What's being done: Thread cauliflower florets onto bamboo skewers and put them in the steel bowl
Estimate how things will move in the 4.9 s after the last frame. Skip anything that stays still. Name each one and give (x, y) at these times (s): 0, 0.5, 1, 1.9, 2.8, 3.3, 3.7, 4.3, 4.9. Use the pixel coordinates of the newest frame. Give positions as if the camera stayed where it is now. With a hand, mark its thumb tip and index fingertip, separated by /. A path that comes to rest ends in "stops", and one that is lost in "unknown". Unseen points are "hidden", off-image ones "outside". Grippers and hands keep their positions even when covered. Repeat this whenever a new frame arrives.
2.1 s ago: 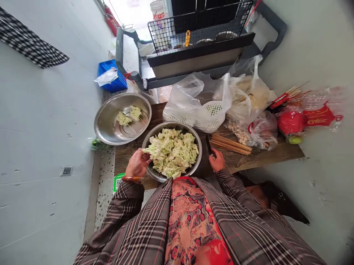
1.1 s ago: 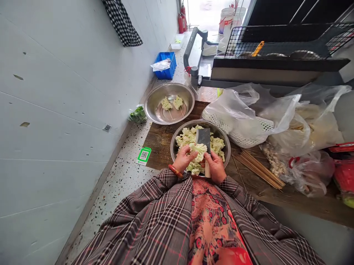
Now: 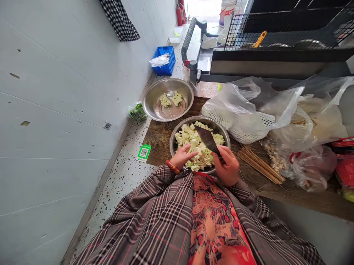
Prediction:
cleaver with wooden handle: (209, 142) (193, 152) (200, 150) (214, 154) (207, 156) (214, 141) (221, 128) (219, 142) (222, 148)
large cauliflower floret: (192, 150) hidden hidden (207, 147) hidden hidden (195, 141) (197, 142) (193, 140)
right hand: (214, 154)/(211, 147) (207, 157)/(199, 151) (213, 153)/(207, 147) (215, 156)/(208, 149) (210, 159)/(204, 150) (204, 140)/(203, 140) (216, 133)/(214, 133) (210, 147)/(206, 143) (214, 152)/(212, 144)

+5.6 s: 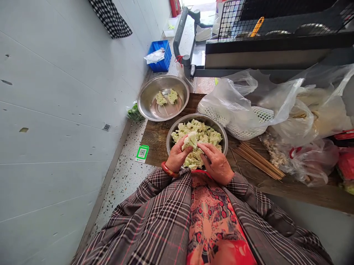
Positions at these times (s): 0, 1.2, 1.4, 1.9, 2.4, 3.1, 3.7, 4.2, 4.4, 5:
cleaver with wooden handle: hidden (191, 153) (195, 147) (222, 132) (214, 133) (195, 153) (192, 150) (200, 145) (204, 142) (221, 138)
large cauliflower floret: (191, 141) (188, 143) (189, 144) (188, 148) (186, 144) (187, 143) (187, 143) (188, 145) (190, 145) (186, 147)
left hand: (193, 147)/(192, 136) (192, 148)/(192, 141) (192, 146)/(192, 140) (188, 148)/(189, 142) (187, 146)/(188, 140) (189, 146)/(189, 137) (190, 148)/(191, 140) (191, 148)/(190, 140) (191, 148)/(192, 140) (184, 147)/(187, 141)
right hand: (202, 157)/(195, 144) (199, 157)/(193, 150) (198, 154)/(194, 149) (216, 136)/(216, 137) (212, 137)/(211, 134) (199, 157)/(192, 147) (197, 157)/(191, 148) (199, 150)/(198, 152) (202, 147)/(201, 151) (216, 138)/(213, 139)

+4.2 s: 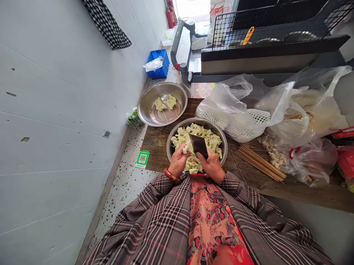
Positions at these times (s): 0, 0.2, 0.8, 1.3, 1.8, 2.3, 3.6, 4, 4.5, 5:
cleaver with wooden handle: (200, 149) (203, 146) (213, 143) (205, 143) (195, 149) (197, 148) (205, 142) (209, 141) (201, 143) (207, 143)
large cauliflower floret: (188, 149) (190, 149) (186, 151) (185, 149) (183, 142) (185, 143) (189, 145) (191, 144) (191, 147) (181, 151)
left hand: (191, 152)/(190, 144) (191, 152)/(191, 144) (184, 150)/(187, 145) (181, 146)/(185, 142) (183, 144)/(182, 135) (187, 146)/(185, 136) (193, 147)/(192, 137) (191, 146)/(191, 137) (194, 153)/(197, 150) (179, 149)/(179, 147)
right hand: (199, 153)/(198, 155) (201, 150)/(201, 154) (215, 141)/(212, 142) (211, 144)/(209, 144) (198, 154)/(195, 153) (197, 153)/(195, 156) (199, 149)/(196, 148) (203, 148)/(200, 150) (199, 149)/(198, 154) (207, 145)/(208, 151)

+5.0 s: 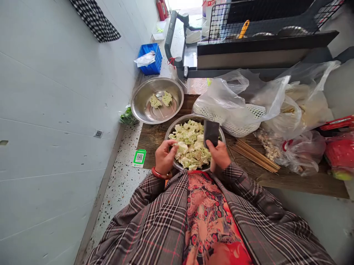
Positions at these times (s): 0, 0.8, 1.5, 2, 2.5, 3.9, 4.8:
cleaver with wooden handle: (211, 137) (234, 151) (228, 161) (228, 169) stops
bamboo skewer: hidden hidden hidden hidden (232, 147) (193, 156) (193, 157)
left hand: (178, 146)/(178, 144) (179, 148)/(179, 144) (187, 149)/(184, 146) (185, 152)/(184, 147) (186, 150)/(181, 147) (185, 150)/(182, 148) (187, 151)/(184, 149)
right hand: (207, 141)/(208, 147) (232, 152)/(234, 154) (228, 159)/(227, 152) (233, 153)/(234, 158) (235, 153)/(229, 142) (199, 164)/(190, 157) (200, 163)/(191, 157)

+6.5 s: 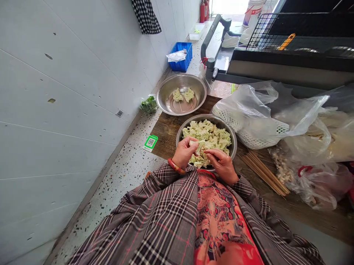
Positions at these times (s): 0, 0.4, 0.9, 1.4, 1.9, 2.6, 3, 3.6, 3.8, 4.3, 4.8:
large cauliflower floret: (197, 146) (197, 149) (204, 151) (228, 146) (224, 146) (209, 150) (208, 152) (205, 152) stops
bamboo skewer: (206, 152) (205, 154) (210, 153) (232, 150) (229, 149) (214, 151) (213, 153) (210, 153) stops
small cauliflower floret: hidden hidden hidden hidden (208, 138) (206, 133) (203, 136) (203, 138) (203, 136) (202, 137) (200, 139)
left hand: (201, 144)/(199, 144) (199, 145)/(198, 145) (202, 145)/(202, 144) (206, 148)/(210, 145) (210, 144)/(209, 146) (203, 133)/(202, 132) (200, 136)/(198, 135) (199, 140)/(198, 139) (200, 140)/(197, 139) (199, 142)/(196, 140) (199, 144)/(198, 143)
right hand: (208, 156)/(204, 153) (207, 156)/(202, 156) (209, 152)/(206, 154) (233, 149)/(230, 151) (230, 149)/(225, 151) (215, 153)/(211, 155) (213, 154)/(210, 157) (211, 155)/(208, 156) stops

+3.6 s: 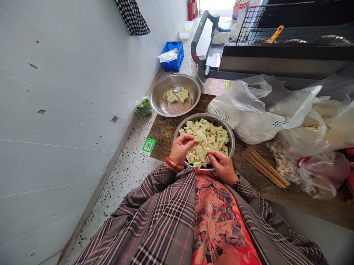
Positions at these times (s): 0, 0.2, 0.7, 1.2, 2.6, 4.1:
small cauliflower floret: (199, 138) (199, 137) (198, 138) (197, 140) (191, 153) (202, 146)
left hand: (196, 142)/(194, 140) (196, 141)/(194, 140) (196, 143)/(193, 141) (196, 145)/(195, 144) (192, 151)/(192, 155) (199, 147)/(200, 149)

